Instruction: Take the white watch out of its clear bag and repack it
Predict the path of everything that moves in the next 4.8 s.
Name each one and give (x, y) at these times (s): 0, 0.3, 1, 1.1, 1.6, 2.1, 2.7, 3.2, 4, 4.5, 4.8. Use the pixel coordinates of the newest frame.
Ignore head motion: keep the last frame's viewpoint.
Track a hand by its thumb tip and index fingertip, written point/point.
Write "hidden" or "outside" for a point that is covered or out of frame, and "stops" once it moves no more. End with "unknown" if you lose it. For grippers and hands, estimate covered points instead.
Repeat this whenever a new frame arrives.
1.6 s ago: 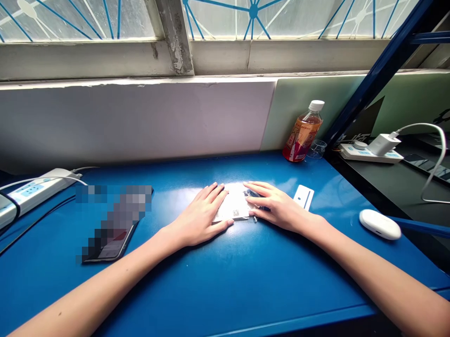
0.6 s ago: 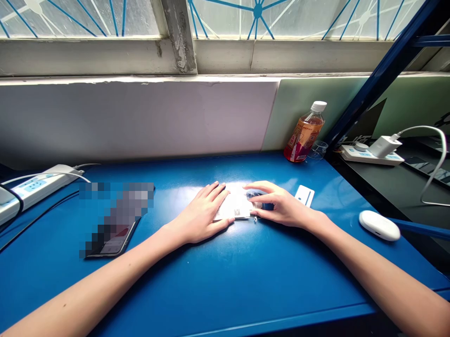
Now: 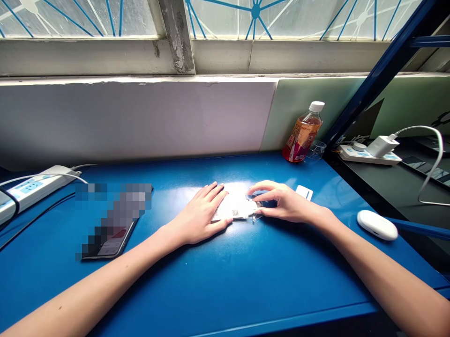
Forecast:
white wristwatch: (249, 207) (252, 206) (249, 207) (249, 206) (254, 205) (254, 204) (271, 191) (272, 177) (233, 159) stops
clear plastic bag with white label: (236, 204) (239, 203) (234, 203) (233, 202) (230, 199) (229, 195) (233, 197) (199, 154) stops
left hand: (230, 221)/(228, 194) (231, 220)/(230, 194) (230, 222)/(230, 195) (230, 222)/(229, 195) (229, 223)/(229, 196) (229, 222)/(229, 195) (228, 222)/(227, 193) (219, 203)/(220, 171) (245, 175)/(255, 188) (246, 179)/(259, 191) (245, 177)/(258, 191)
right hand: (256, 213)/(250, 208) (260, 214)/(258, 210) (252, 219)/(243, 202) (251, 219)/(243, 203) (263, 213)/(254, 198) (253, 216)/(246, 200) (273, 197)/(271, 189) (259, 186)/(260, 180) (234, 145)/(211, 150) (239, 145)/(212, 151) (242, 142)/(211, 151)

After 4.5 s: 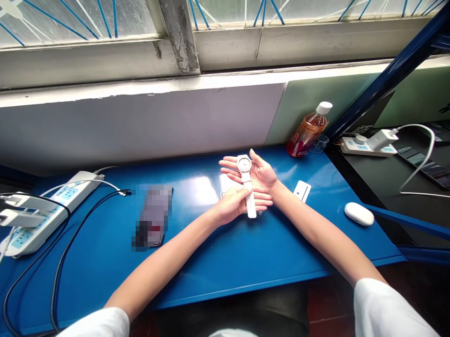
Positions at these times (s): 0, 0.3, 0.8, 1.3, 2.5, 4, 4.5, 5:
white wristwatch: (245, 168) (244, 166) (244, 166) (244, 166) (250, 167) (264, 178) (250, 192) (252, 199)
left hand: (257, 187)/(267, 194) (256, 186)/(266, 193) (256, 186)/(265, 194) (259, 186)/(265, 197) (261, 191)/(271, 194) (251, 191)/(257, 189) (253, 208)/(248, 208) (257, 210)/(260, 219)
right hand: (248, 151)/(225, 159) (252, 149)/(224, 159) (249, 152)/(223, 159) (246, 157)/(222, 159) (244, 154)/(226, 158) (274, 164)/(260, 167) (261, 178)/(239, 175) (274, 171)/(239, 179)

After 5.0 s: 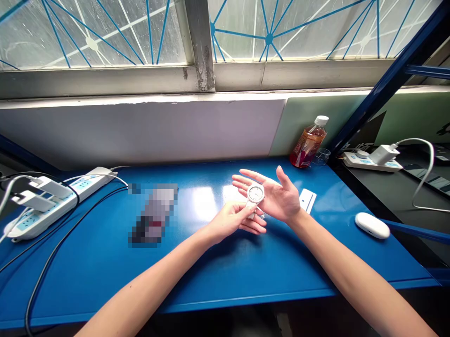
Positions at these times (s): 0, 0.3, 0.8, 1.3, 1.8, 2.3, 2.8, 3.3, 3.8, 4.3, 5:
white wristwatch: (255, 194) (255, 193) (251, 195) (256, 196) (260, 199) (259, 201) (258, 201) (257, 201) (257, 201) (254, 201) (253, 203)
clear plastic bag with white label: (238, 199) (238, 199) (238, 199) (252, 205) stops
left hand: (260, 203)/(263, 217) (258, 199)/(262, 211) (246, 202)/(249, 198) (250, 216)/(245, 189) (251, 221)/(247, 199) (250, 213)/(245, 195) (250, 214)/(245, 195) (251, 214)/(246, 197) (250, 212)/(251, 197) (251, 214)/(250, 197) (250, 217)/(249, 195)
right hand: (277, 164)/(243, 172) (275, 166)/(245, 170) (262, 199)/(254, 188) (268, 191)/(262, 190) (275, 191)/(271, 193) (267, 194)/(260, 193) (268, 201)/(262, 195) (272, 194)/(266, 192) (272, 200)/(260, 194) (269, 208)/(253, 186) (263, 204)/(256, 197)

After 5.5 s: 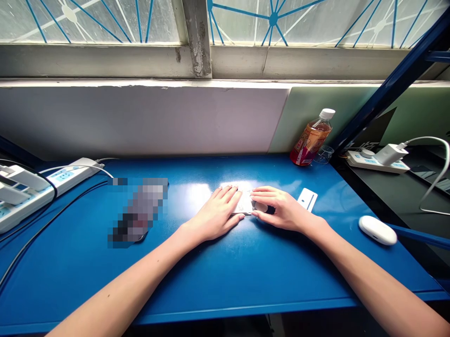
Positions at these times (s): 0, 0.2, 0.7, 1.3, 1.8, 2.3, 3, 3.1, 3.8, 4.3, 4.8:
white wristwatch: hidden hidden hidden hidden hidden (251, 204) (258, 193) (255, 194) (249, 201) stops
clear plastic bag with white label: (243, 202) (243, 203) (243, 203) (243, 203) (247, 202) (248, 206) (252, 196) (250, 197) (249, 207) stops
left hand: (245, 217)/(243, 194) (245, 217)/(244, 194) (245, 217)/(244, 194) (245, 216)/(243, 194) (246, 214)/(248, 195) (247, 221)/(252, 191) (235, 205)/(240, 178) (242, 207)/(241, 177) (247, 231)/(247, 191) (248, 236)/(245, 191) (247, 235)/(242, 189)
right hand: (253, 213)/(249, 207) (254, 211)/(249, 209) (254, 214)/(245, 201) (244, 237)/(245, 199) (267, 192)/(253, 186) (262, 196)/(255, 196) (271, 185)/(269, 186) (268, 185)/(266, 187) (257, 197)/(253, 184) (261, 231)/(251, 185) (260, 232)/(252, 185)

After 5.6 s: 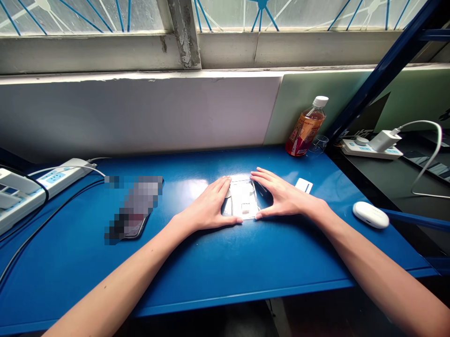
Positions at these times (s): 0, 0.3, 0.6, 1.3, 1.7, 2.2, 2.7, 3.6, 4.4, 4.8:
clear plastic bag with white label: (243, 199) (243, 199) (243, 199) (242, 196) stops
left hand: (243, 223)/(235, 180) (243, 224)/(236, 181) (243, 224)/(236, 181) (241, 216)/(233, 180) (227, 195)/(230, 182) (234, 209)/(228, 181) (233, 214)/(227, 183) (234, 215)/(232, 185) (238, 211)/(232, 186) (239, 213)/(232, 186)
right hand: (258, 220)/(249, 177) (257, 220)/(247, 178) (257, 220)/(249, 177) (254, 212)/(247, 176) (256, 192)/(250, 182) (258, 203)/(251, 178) (258, 209)/(251, 185) (256, 208)/(248, 183) (254, 211)/(245, 186) (258, 210)/(249, 183)

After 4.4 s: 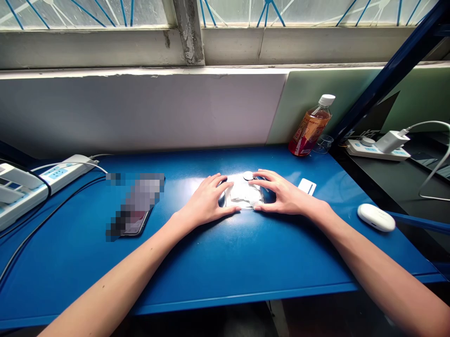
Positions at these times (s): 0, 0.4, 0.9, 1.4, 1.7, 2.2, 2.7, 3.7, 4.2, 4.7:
left hand: (240, 211)/(234, 185) (241, 213)/(234, 186) (235, 215)/(230, 186) (234, 212)/(232, 182) (239, 211)/(241, 185) (236, 202)/(241, 183) (239, 203)/(241, 174) (242, 213)/(241, 185) stops
right hand: (256, 211)/(248, 185) (260, 210)/(251, 183) (261, 210)/(253, 183) (259, 208)/(254, 183) (259, 209)/(251, 180) (259, 201)/(246, 190) (260, 185)/(253, 181) (253, 207)/(244, 187) (252, 207)/(248, 185) (255, 200)/(249, 186)

